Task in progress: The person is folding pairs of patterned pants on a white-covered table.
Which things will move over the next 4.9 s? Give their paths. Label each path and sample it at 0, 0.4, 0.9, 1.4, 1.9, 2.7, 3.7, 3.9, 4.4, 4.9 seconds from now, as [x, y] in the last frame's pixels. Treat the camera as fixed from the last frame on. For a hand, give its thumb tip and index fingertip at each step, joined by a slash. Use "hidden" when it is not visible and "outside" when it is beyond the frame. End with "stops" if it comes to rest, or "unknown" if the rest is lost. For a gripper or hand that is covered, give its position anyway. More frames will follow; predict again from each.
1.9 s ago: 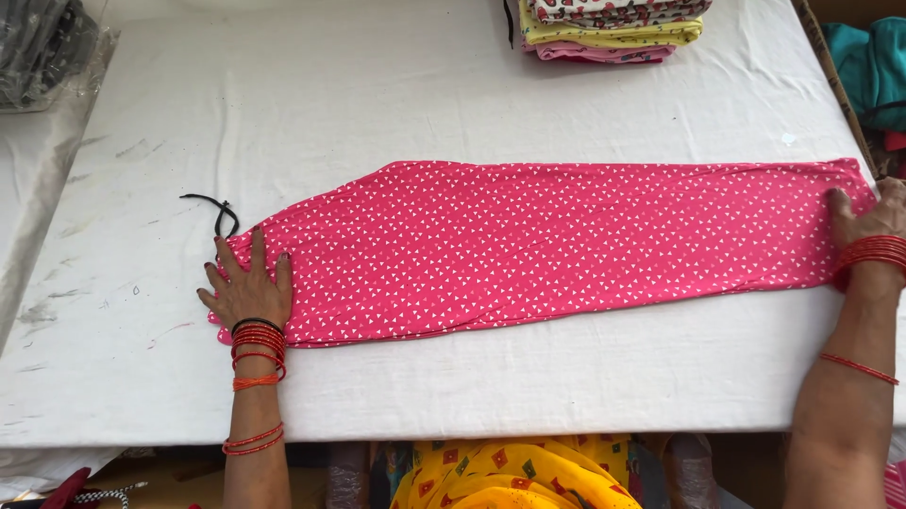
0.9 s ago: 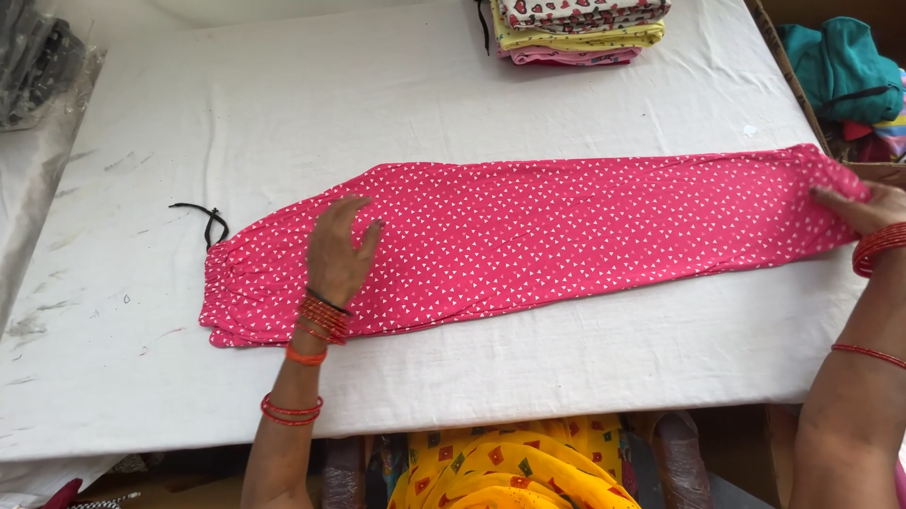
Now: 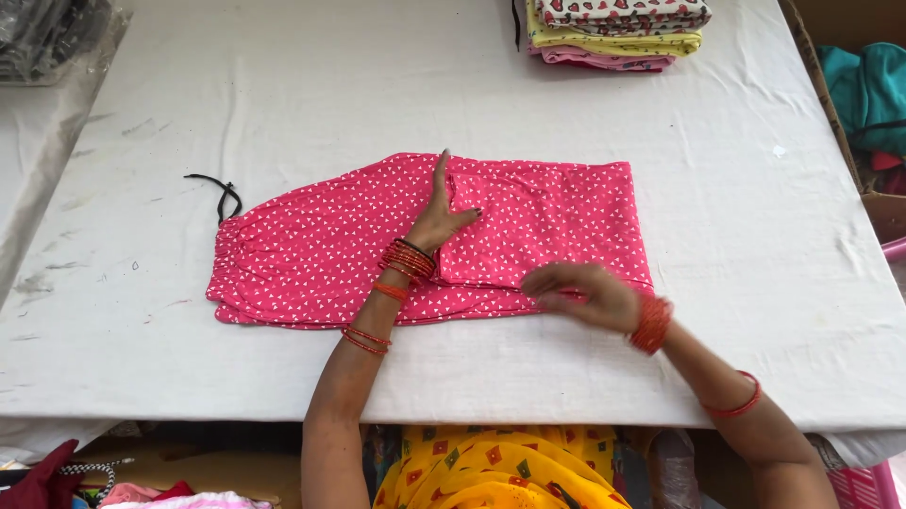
pink pants with white heart print: [467, 247] [451, 221] [551, 220] [606, 237] [540, 225] [533, 223] stops
left hand: [478, 203]/[448, 150] [662, 127]/[706, 89] outside [734, 111]/[730, 16] [443, 207]/[425, 128] [422, 210]/[414, 160] [515, 200]/[489, 158] [522, 237]/[507, 192] [484, 287]/[459, 225] [565, 325]/[593, 273]
right hand: [544, 303]/[525, 284] [489, 298]/[497, 236] [650, 234]/[669, 199] [678, 242]/[691, 203] [630, 299]/[637, 289] [627, 277]/[629, 239] [577, 196]/[601, 153] [554, 248]/[561, 202] [637, 279]/[665, 205] [525, 178]/[514, 140]

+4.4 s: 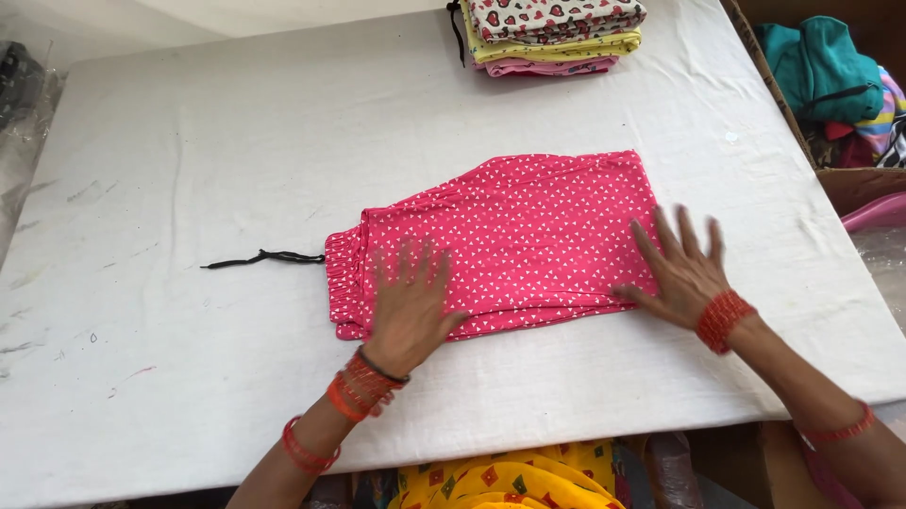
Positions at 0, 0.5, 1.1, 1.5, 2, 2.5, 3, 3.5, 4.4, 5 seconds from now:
pink pants with white heart print: [503, 246] [503, 246] [503, 246] [503, 246] [514, 251] [541, 254] [606, 252] [487, 250] [470, 265] [470, 265]
left hand: [463, 317]/[431, 256] [549, 347]/[570, 291] [563, 348]/[581, 296] [430, 240]/[382, 198] [484, 209]/[472, 182] [506, 197]/[496, 177] [557, 198]/[567, 182] [488, 336]/[528, 318] [527, 243]/[540, 209] [522, 204]/[527, 169]
right hand: [615, 292]/[634, 216] [493, 200]/[477, 162] [480, 178]/[474, 138] [546, 186]/[556, 140] [636, 230]/[666, 233] [665, 211]/[654, 201] [711, 165]/[700, 150] [413, 259]/[419, 218] [520, 367]/[503, 315] [522, 345]/[508, 316]

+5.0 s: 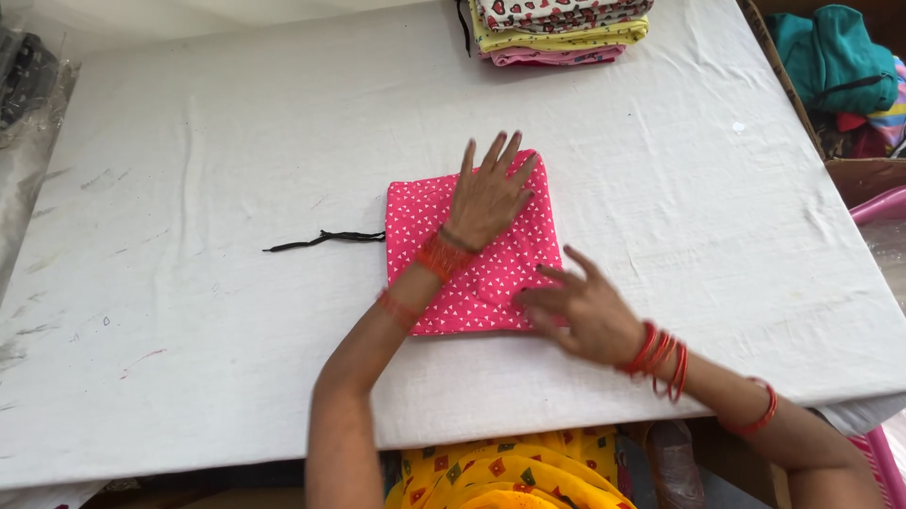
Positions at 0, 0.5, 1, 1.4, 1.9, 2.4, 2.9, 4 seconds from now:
left hand: [529, 193]/[536, 159] [561, 362]/[591, 316] [569, 369]/[600, 330] [543, 317]/[549, 257] [560, 401]/[597, 369] [470, 233]/[456, 187] [467, 237]/[457, 194] [432, 256]/[405, 250]
right hand: [525, 331]/[512, 303] [488, 245]/[478, 199] [473, 170]/[473, 136] [412, 224]/[395, 178] [369, 192]/[359, 153] [488, 284]/[467, 231] [545, 390]/[523, 347] [568, 253]/[569, 215]

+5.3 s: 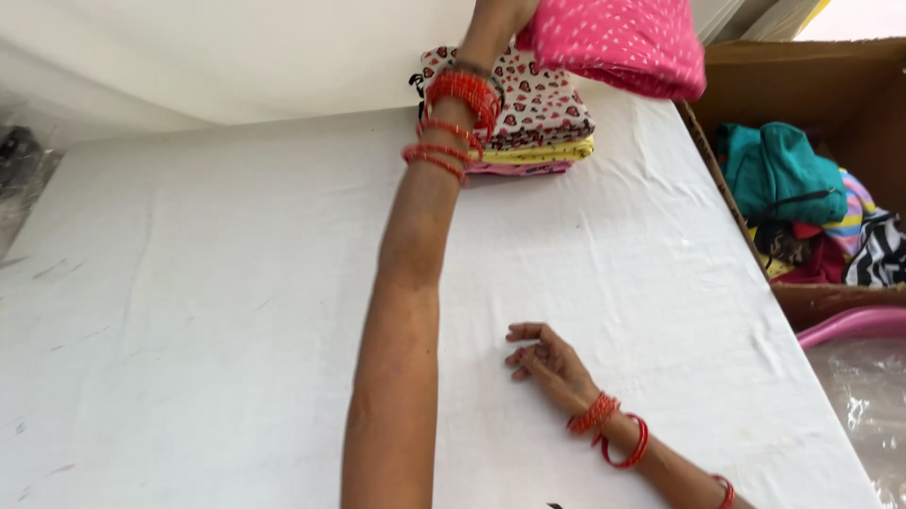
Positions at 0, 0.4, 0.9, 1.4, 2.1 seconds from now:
pink pants with white heart print: [616, 35] [487, 74] [490, 72] [474, 74] [496, 75]
left hand: outside [441, 95]/[425, 72] [466, 75]/[454, 35] [576, 81]/[561, 83] [581, 125]/[559, 64]
right hand: [524, 353]/[512, 332] [526, 358]/[511, 345] [528, 359]/[515, 349] [530, 360]/[515, 355] [535, 364]/[521, 359]

